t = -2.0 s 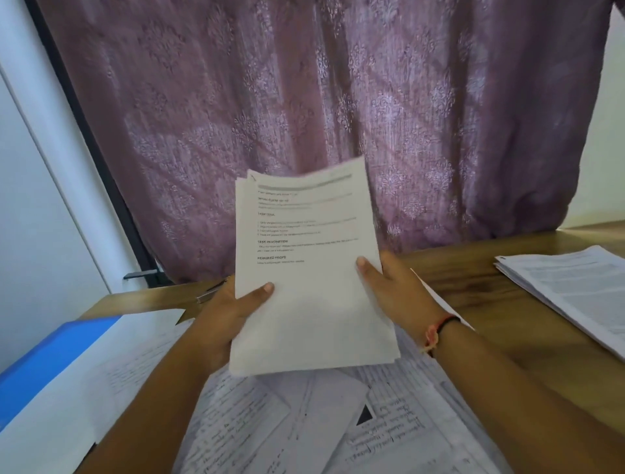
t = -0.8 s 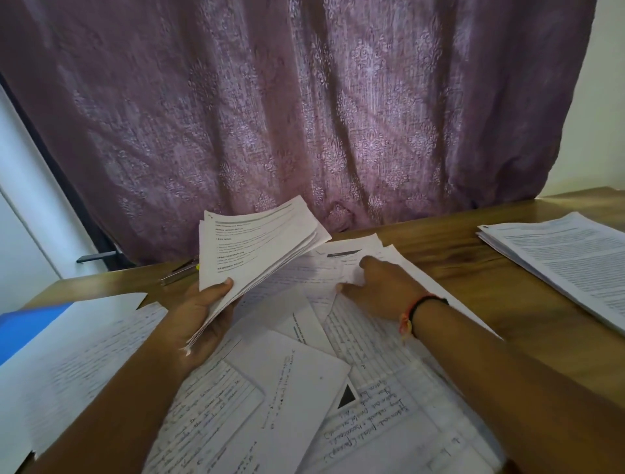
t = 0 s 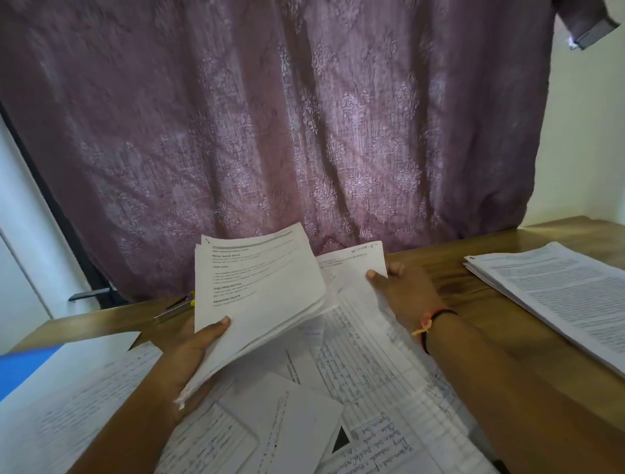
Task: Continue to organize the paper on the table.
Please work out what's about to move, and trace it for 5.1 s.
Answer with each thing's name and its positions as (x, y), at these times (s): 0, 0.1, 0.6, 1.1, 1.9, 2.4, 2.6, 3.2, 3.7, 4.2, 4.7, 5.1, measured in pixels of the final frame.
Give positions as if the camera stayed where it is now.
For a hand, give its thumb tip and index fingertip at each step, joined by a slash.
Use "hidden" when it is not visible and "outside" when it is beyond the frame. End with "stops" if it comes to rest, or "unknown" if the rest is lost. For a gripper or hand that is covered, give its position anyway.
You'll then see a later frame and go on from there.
stack of printed papers: (256, 291) (259, 289) (255, 280) (251, 276) (243, 278) (248, 290) (256, 293) (275, 267) (283, 282) (260, 280) (243, 279) (239, 276)
white sheet with printed heading: (359, 279) (363, 276) (363, 266) (348, 252) (337, 239) (336, 269) (339, 268) hidden hidden hidden hidden hidden
creased white sheet: hidden hidden hidden hidden hidden hidden hidden hidden hidden hidden (402, 315) (379, 308)
left hand: (230, 318)/(229, 301) (233, 317)/(233, 301) (227, 309)/(225, 290) (222, 304)/(219, 286) (206, 295)/(202, 278) (208, 304)/(206, 284) (215, 304)/(213, 284) (237, 291)/(229, 268) (251, 313)/(249, 295) (232, 307)/(230, 285) (223, 312)/(224, 302) (216, 310)/(222, 305)
right hand: (366, 272)/(367, 270) (372, 265)/(384, 251) (374, 264)/(373, 216) (387, 257)/(369, 210) (367, 264)/(370, 225) (364, 280)/(351, 232) (359, 277)/(350, 226) (331, 261)/(325, 240) (330, 283)/(327, 261) (345, 281)/(354, 295) (322, 351)/(346, 318) (314, 352)/(338, 326)

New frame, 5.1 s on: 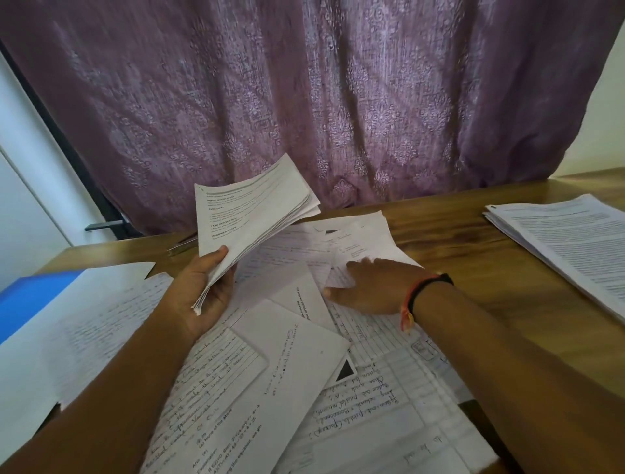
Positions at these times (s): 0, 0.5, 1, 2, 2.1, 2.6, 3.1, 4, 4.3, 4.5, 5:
stack of printed papers: (249, 213) (250, 213) (251, 213) (262, 224) (264, 224) (279, 222) (273, 220) (305, 190) (302, 208) (302, 207) (314, 196)
creased white sheet: (391, 252) (373, 242) (363, 249) (404, 275) (401, 252) (388, 127) (373, 204) hidden hidden hidden hidden
left hand: (226, 245)/(232, 241) (226, 246)/(233, 240) (227, 246)/(234, 240) (235, 249)/(239, 238) (237, 249)/(240, 235) (240, 235)/(240, 214) (227, 228)/(228, 208) (254, 216)/(237, 190) (263, 235)/(261, 218) (264, 237)/(266, 223) (253, 229)/(263, 220)
right hand: (322, 290)/(347, 268) (315, 276)/(336, 259) (314, 283)/(335, 256) (405, 243)/(398, 246) (419, 228)/(404, 229) (418, 163)/(439, 103) (386, 188)/(388, 153) (360, 182)/(360, 158) (355, 210)/(352, 186) (355, 216)/(351, 193) (369, 209)/(365, 203)

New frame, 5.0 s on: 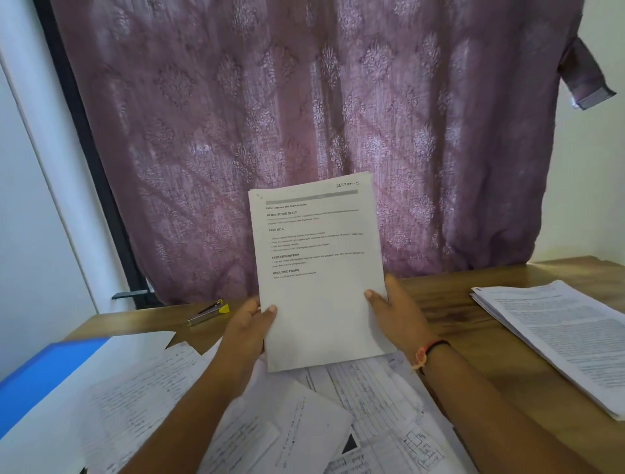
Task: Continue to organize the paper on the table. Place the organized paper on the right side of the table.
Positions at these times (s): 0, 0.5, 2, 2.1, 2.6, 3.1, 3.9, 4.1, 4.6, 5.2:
stack of printed papers: (320, 272) (409, 282) (573, 332) stops
handwritten lined sheet: (236, 440) (236, 440) (236, 440) (236, 440) (214, 439) (263, 390) (281, 388) (283, 390) (281, 395) (281, 406)
white sheet with equations: (305, 425) (305, 425) (305, 425) (305, 425) (296, 428) (330, 414) (314, 451) (295, 467) (338, 458) (357, 463)
left hand: (272, 306)/(281, 298) (382, 304)/(392, 298) (395, 339)/(383, 296) (338, 341)/(329, 302) (267, 377)/(246, 362) (306, 355)/(288, 344) (275, 352)/(254, 344) (278, 353)/(258, 346) (283, 355)/(262, 339) (282, 362)/(258, 330)
right hand: (369, 291)/(366, 286) (480, 282)/(485, 278) (423, 334)/(433, 307) (363, 351)/(372, 316) (305, 391)/(316, 351) (338, 366)/(345, 335) (327, 382)/(329, 355) (324, 380)/(327, 347) (344, 366)/(348, 336) (345, 365)/(343, 332)

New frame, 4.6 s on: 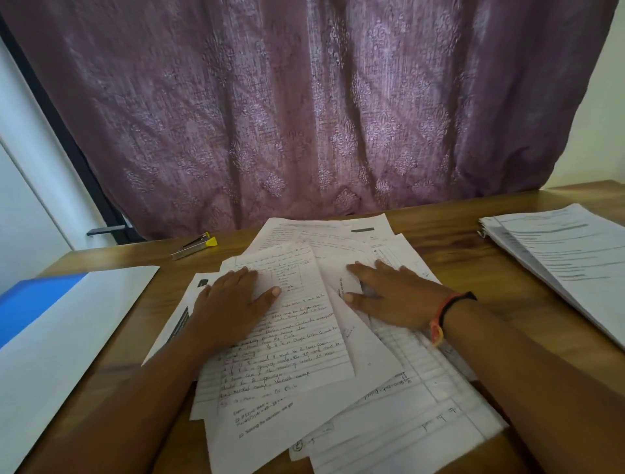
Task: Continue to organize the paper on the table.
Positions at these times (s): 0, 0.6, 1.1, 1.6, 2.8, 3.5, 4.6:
blinkit cover sheet: hidden hidden hidden hidden (362, 246) (371, 160) (282, 234)
handwritten lined sheet: (275, 324) (276, 336) (262, 336) (248, 351) (239, 351) (233, 382) (233, 382)
white sheet with equations: (337, 381) (357, 385) (361, 365) (340, 374) (338, 313) (347, 370) (347, 370)
left hand: (277, 285)/(254, 271) (276, 292)/(248, 262) (260, 291)/(239, 274) (295, 291)/(282, 264) (307, 307)/(304, 275) (306, 286)/(295, 256) (231, 245)/(236, 230)
right hand: (344, 294)/(347, 264) (345, 294)/(342, 261) (367, 284)/(366, 278) (339, 300)/(332, 261) (405, 216)/(406, 213) (446, 166)/(445, 164) (361, 238)/(352, 238)

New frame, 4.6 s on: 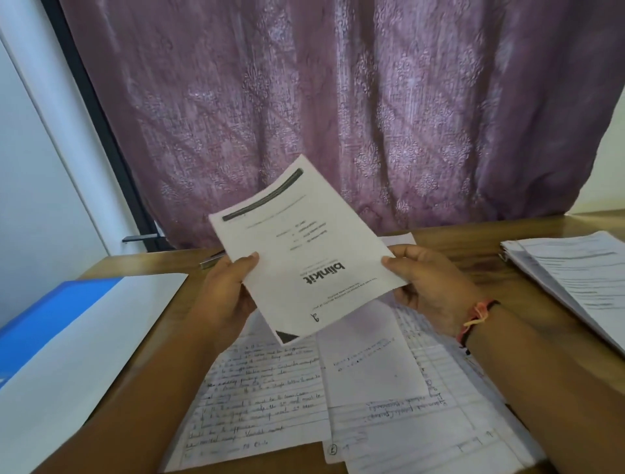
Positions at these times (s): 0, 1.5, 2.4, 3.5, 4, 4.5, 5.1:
blinkit cover sheet: (308, 249) (349, 275) (331, 273) (325, 296) (325, 296) (326, 296) (319, 289)
bunch of printed sheets: (357, 249) (357, 249) (357, 249) (357, 249) (390, 257) (392, 247) (391, 259)
left hand: (261, 257)/(265, 243) (267, 252)/(293, 268) (289, 285)/(298, 277) (285, 289)/(289, 287) (284, 288)/(288, 286) (285, 289)/(288, 287) (280, 282)/(286, 280)
right hand: (383, 256)/(375, 256) (412, 249)/(396, 234) (407, 259)/(400, 251) (383, 299)/(400, 295) (408, 276)/(406, 272) (407, 273)/(400, 271) (384, 291)/(389, 290)

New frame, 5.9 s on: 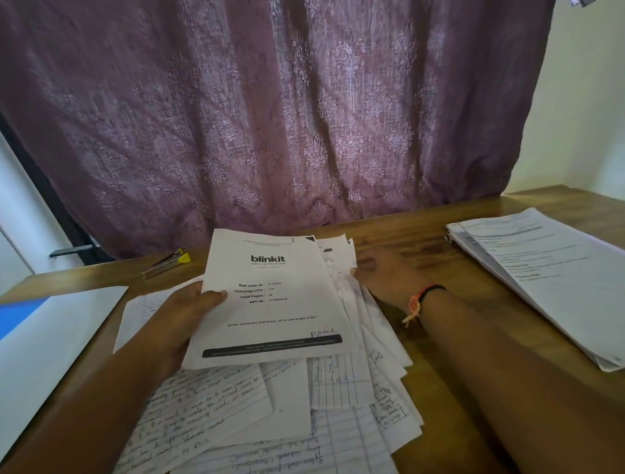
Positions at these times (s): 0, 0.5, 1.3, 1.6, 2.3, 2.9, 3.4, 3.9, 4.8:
blinkit cover sheet: (270, 297) (272, 298) (272, 298) (272, 298) (270, 298) (270, 296) (270, 298) (268, 292) (202, 224)
bunch of printed sheets: (339, 259) (337, 252) (342, 257) (339, 250) (328, 242) (340, 246) (348, 251) (357, 256) (327, 202)
left hand: (227, 290)/(234, 284) (227, 290)/(232, 287) (227, 292)/(234, 288) (228, 295)/(235, 291) (228, 295)/(234, 290) (228, 292)/(232, 290) (228, 294)/(235, 290) (223, 294)/(231, 290) (171, 259)/(181, 246)
right hand: (350, 267)/(343, 257) (344, 261)/(350, 274) (351, 258)/(356, 266) (341, 260)/(342, 257) (326, 274)/(318, 266) (358, 283)/(356, 272) unknown

